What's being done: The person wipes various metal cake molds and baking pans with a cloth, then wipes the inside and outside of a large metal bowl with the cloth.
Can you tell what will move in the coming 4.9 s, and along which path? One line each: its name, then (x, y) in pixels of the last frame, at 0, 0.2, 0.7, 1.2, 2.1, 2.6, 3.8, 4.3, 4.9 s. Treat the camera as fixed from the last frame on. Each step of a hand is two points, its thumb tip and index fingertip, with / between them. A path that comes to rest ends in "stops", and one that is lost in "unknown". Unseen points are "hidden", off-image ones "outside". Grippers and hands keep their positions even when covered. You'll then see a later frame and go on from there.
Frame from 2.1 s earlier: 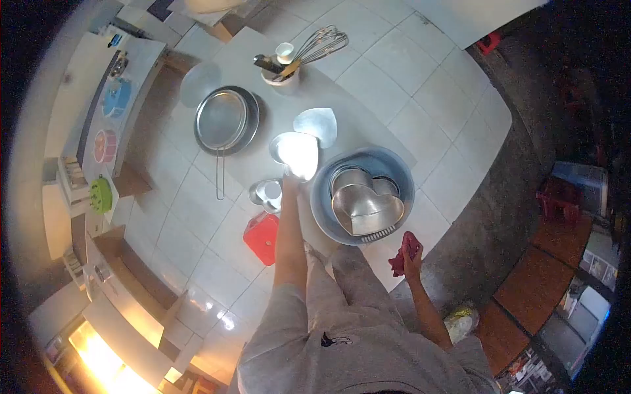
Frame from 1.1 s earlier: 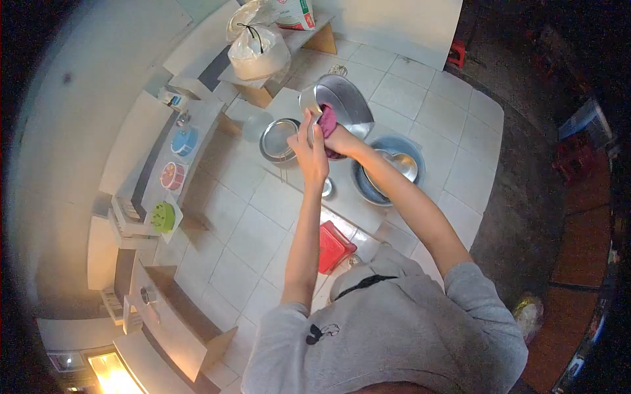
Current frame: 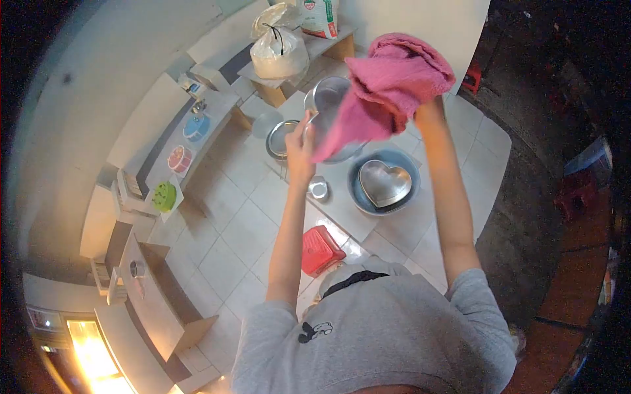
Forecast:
pink cloth: (389, 87) (339, 98) (381, 109) (340, 86) (338, 118) (341, 104) (385, 131) (358, 118) (385, 123)
deep heart-shaped metal cake pan: (330, 116) (351, 137) (324, 127) (341, 132) (344, 146) (342, 149) (334, 140) (352, 149) (352, 140)
left hand: (311, 125)/(310, 115) (324, 123)/(320, 109) (296, 129)/(297, 118) (315, 116)/(311, 112) (331, 128)/(323, 119) (342, 139)/(330, 120) (342, 134)/(283, 100) (345, 137)/(340, 93) (336, 149)/(318, 111)
right hand: (404, 58)/(388, 49) (361, 101)/(339, 80) (380, 90)/(378, 88) (335, 93)/(348, 56) (356, 112)/(336, 95) (348, 118)/(340, 106) (368, 134)/(371, 119) (352, 128)/(351, 109) (372, 133)/(375, 118)

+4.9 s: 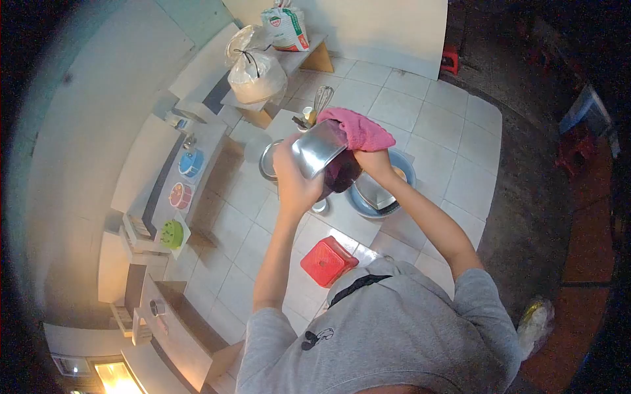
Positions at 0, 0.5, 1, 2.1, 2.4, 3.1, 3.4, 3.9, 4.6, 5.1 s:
pink cloth: (359, 130) (357, 117) (338, 128) (358, 151) (335, 140) (368, 152) (379, 135) (398, 142) (356, 154) (383, 156)
deep heart-shaped metal cake pan: (326, 156) (321, 154) (313, 157) (309, 169) (329, 177) (328, 163) (340, 143) (350, 141) (317, 156) (317, 141)
left hand: (313, 167)/(287, 135) (310, 162)/(288, 125) (322, 161)/(276, 121) (320, 170)/(273, 144) (324, 165)/(288, 136) (317, 154)/(290, 136) (336, 167)/(317, 158) (330, 130)/(336, 129) (340, 150)/(335, 154) (255, 140)/(273, 133)
right hand: (348, 143)/(348, 127) (349, 129)/(348, 113) (330, 133)/(325, 111) (342, 158)/(335, 149) (327, 156)/(320, 142) (355, 151)/(355, 136) (362, 141)/(369, 122) (368, 168)/(362, 154) (328, 114)/(325, 126) (323, 141)/(322, 147)

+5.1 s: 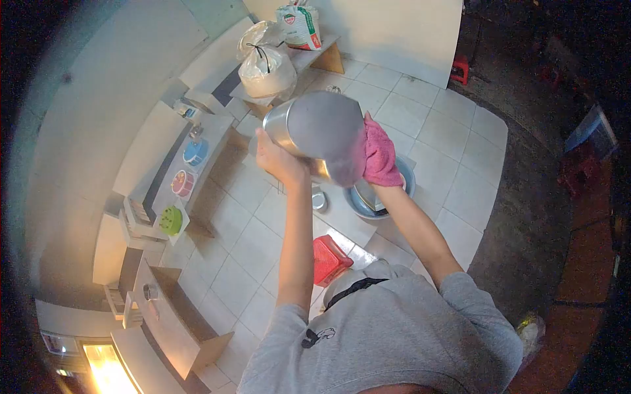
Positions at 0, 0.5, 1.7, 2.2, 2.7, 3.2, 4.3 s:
pink cloth: (380, 155) (386, 140) (350, 166) (397, 156) (390, 189) (415, 257) (428, 235)
deep heart-shaped metal cake pan: (315, 135) (301, 135) (326, 109) (304, 128) (375, 139) (380, 186) (378, 186)
left hand: (257, 130)/(275, 124) (263, 127)/(277, 137) (322, 106)/(321, 115) (346, 149)/(326, 155) (353, 168)/(340, 150) (359, 175)/(363, 168) (329, 172)/(319, 169)
right hand: (322, 136)/(321, 142) (326, 155)/(328, 157) (329, 144)/(331, 123) (385, 142)/(375, 133) (378, 164)/(379, 170) (418, 237)/(419, 238) (436, 227)/(435, 230)

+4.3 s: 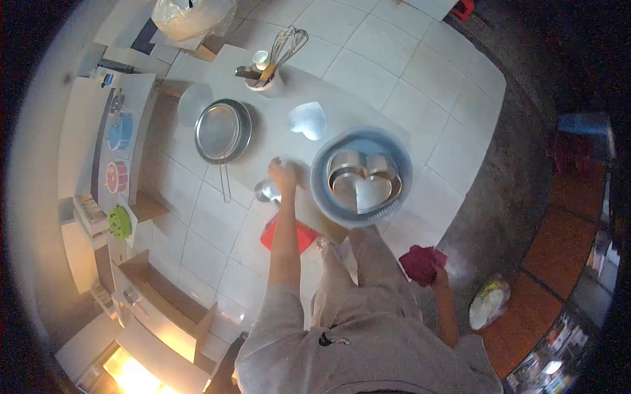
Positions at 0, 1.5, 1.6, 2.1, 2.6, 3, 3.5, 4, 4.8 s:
pink cloth: (421, 264) (199, 388) outside outside outside outside outside outside outside
flat heart-shaped metal base plate: (308, 120) (274, 274) (232, 320) (242, 345) (258, 352) (227, 374) outside outside outside
left hand: (291, 163)/(276, 158) (199, 357)/(198, 327) (189, 388)/(195, 360) outside/(219, 388) outside outside outside outside outside
right hand: (433, 261)/(430, 255) (242, 376)/outside outside outside outside outside outside outside outside

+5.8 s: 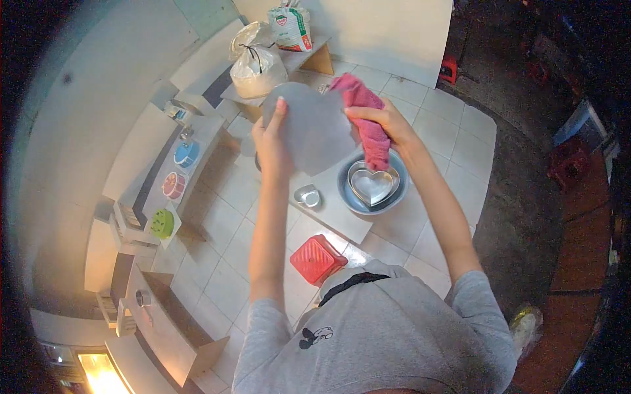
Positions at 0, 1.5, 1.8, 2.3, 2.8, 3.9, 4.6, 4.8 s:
pink cloth: (366, 117) (379, 119) (359, 129) (286, 112) (314, 94) (301, 117) (370, 138) (366, 141)
flat heart-shaped metal base plate: (310, 128) (332, 116) (328, 98) (328, 86) (316, 87) (304, 105) (321, 110) (314, 112)
left hand: (288, 99)/(295, 103) (300, 105)/(311, 103) (290, 104)/(305, 98) (284, 115)/(299, 90) (280, 107)/(306, 95) (266, 127)/(289, 112) (290, 132)/(280, 109) (271, 125)/(287, 110)
right hand: (346, 116)/(346, 112) (361, 120)/(363, 112) (351, 111)/(353, 108) (297, 125)/(294, 85) (309, 127)/(295, 101) (305, 140)/(292, 116) (351, 112)/(352, 107) (367, 116)/(370, 112)

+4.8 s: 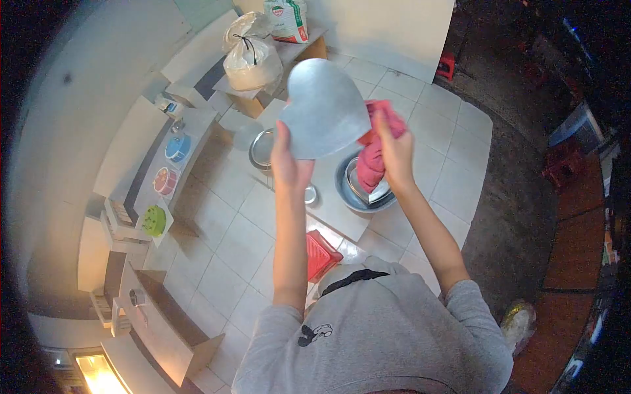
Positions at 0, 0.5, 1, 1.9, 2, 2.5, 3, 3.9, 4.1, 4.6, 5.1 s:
pink cloth: (378, 144) (315, 129) (334, 98) (357, 99) (354, 105) (363, 141) (401, 129) (388, 198) (391, 200) (390, 223) (369, 203)
flat heart-shaped metal base plate: (322, 110) (327, 96) (322, 118) (330, 118) (330, 118) (345, 154) (372, 138) (373, 187) stops
small heart-shaped metal mold: (311, 194) (311, 194) (311, 194) (311, 194) (311, 194) (311, 194) (311, 194) (311, 194) (311, 194) (311, 194) (297, 160)
left hand: (274, 124)/(291, 106) (284, 121)/(303, 103) (303, 120)/(320, 106) (301, 126)/(320, 111) (303, 124)/(319, 110) (342, 124)/(342, 127) (364, 146)/(361, 139) (364, 174)/(367, 173) (365, 174)/(368, 172) (307, 192)/(293, 201) (303, 206)/(305, 205)
right hand: (380, 117)/(382, 112) (325, 110)/(302, 88) (338, 95)/(338, 65) (357, 102)/(339, 75) (354, 109)/(339, 80) (334, 110)/(344, 113) (389, 129)/(393, 130) (384, 179)/(392, 184) (387, 183)/(396, 185) (390, 213)/(400, 212) (369, 194)/(370, 181)

